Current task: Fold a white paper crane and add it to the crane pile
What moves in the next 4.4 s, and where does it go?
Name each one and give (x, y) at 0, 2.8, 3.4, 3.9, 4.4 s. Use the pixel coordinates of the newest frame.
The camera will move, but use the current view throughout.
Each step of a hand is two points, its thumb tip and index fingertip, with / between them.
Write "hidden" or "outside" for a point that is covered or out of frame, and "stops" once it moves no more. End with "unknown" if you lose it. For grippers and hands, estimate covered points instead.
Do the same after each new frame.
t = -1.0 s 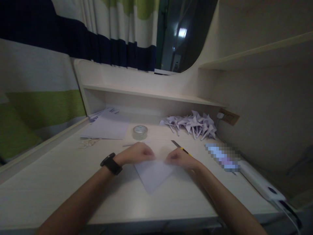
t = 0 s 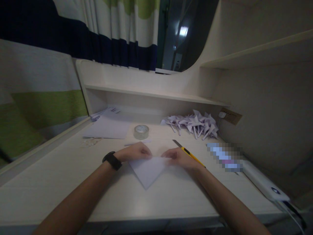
folded white paper: (147, 170) (146, 164) (147, 165) (159, 153) (163, 166)
yellow utility knife: (188, 153) (183, 170) (181, 166) (185, 160) (179, 173)
left hand: (152, 158)/(149, 162) (157, 153)/(155, 158) (153, 154)/(153, 156) (152, 151)/(151, 155) (162, 178)/(171, 165)
right hand: (166, 164)/(163, 158) (175, 169)/(168, 155) (171, 163)/(166, 157) (182, 161)/(173, 153) (180, 175)/(168, 168)

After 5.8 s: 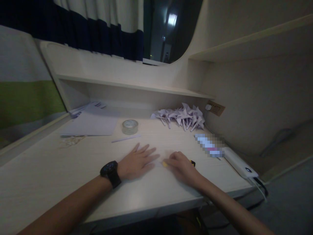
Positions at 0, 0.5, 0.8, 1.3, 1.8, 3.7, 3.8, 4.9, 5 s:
folded white paper: (155, 165) (155, 165) (155, 165) (155, 165) (155, 165) (152, 163) (152, 163) (144, 157) (141, 158)
yellow utility knife: (174, 164) (175, 165) (175, 164) (174, 164) (173, 164) (182, 166) stops
right hand: (169, 166)/(163, 163) (168, 168)/(161, 162) (170, 171)/(160, 167) (167, 171)/(161, 163) (170, 165)/(162, 163) (181, 170)/(171, 168) stops

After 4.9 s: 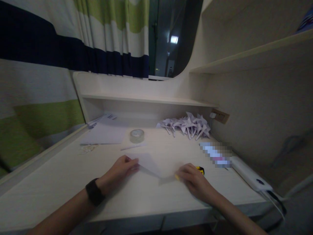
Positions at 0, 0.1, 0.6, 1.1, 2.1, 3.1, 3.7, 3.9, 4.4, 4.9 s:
folded white paper: (148, 163) (146, 164) (157, 171) (153, 172) (152, 172) (150, 173) (152, 175) (151, 172) stops
yellow utility knife: (185, 174) (185, 175) (184, 174) (191, 174) (178, 172) (176, 174) (172, 173) (170, 172) (170, 167) (171, 169)
left hand: (141, 158)/(135, 163) (134, 160)/(125, 169) (156, 166)/(159, 163) (153, 165)/(153, 166) (155, 164)/(151, 166) (146, 167)/(148, 167) (150, 172)/(157, 165) (150, 172)/(155, 164) (150, 168)/(155, 160) unknown
right hand: (184, 178)/(175, 175) (184, 178)/(175, 175) (186, 178)/(175, 177) (189, 177)/(181, 174) (171, 171)/(168, 170) (168, 173)/(166, 174) (165, 174)/(162, 174) (164, 173)/(161, 172) (164, 169)/(160, 167) (165, 171)/(161, 169)

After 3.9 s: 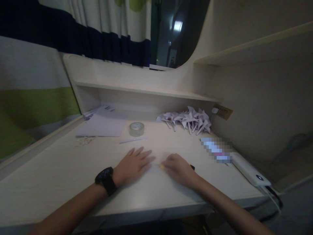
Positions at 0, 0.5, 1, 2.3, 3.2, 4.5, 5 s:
folded white paper: (152, 168) (152, 168) (152, 168) (152, 168) (152, 168) (148, 164) (146, 159)
yellow utility knife: (171, 166) (171, 162) (172, 164) (172, 168) (170, 166) (185, 166) (188, 157)
right hand: (165, 168)/(162, 167) (165, 164)/(160, 162) (166, 165)/(162, 163) (165, 169)/(162, 168) (163, 167)/(159, 166) (179, 170)/(176, 168) (184, 157)/(179, 156)

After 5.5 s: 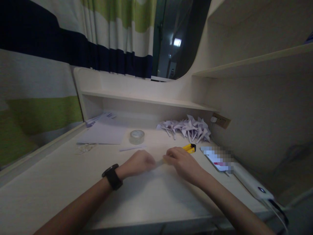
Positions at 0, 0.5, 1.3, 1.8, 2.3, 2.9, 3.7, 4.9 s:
folded white paper: (155, 164) (157, 164) (138, 165) stops
yellow utility knife: (179, 153) (181, 149) (192, 162) (191, 165) (190, 166) (191, 167) (192, 170) (192, 171)
left hand: (156, 166)/(154, 171) (160, 161)/(159, 167) (156, 179)/(162, 174) (155, 179)/(162, 174) stops
right hand: (168, 160)/(163, 160) (172, 160)/(167, 153) (172, 165)/(173, 162) (169, 166)/(171, 166) (169, 166)/(170, 167) (170, 169)/(170, 168) (170, 170)/(170, 170) (170, 170)/(170, 171)

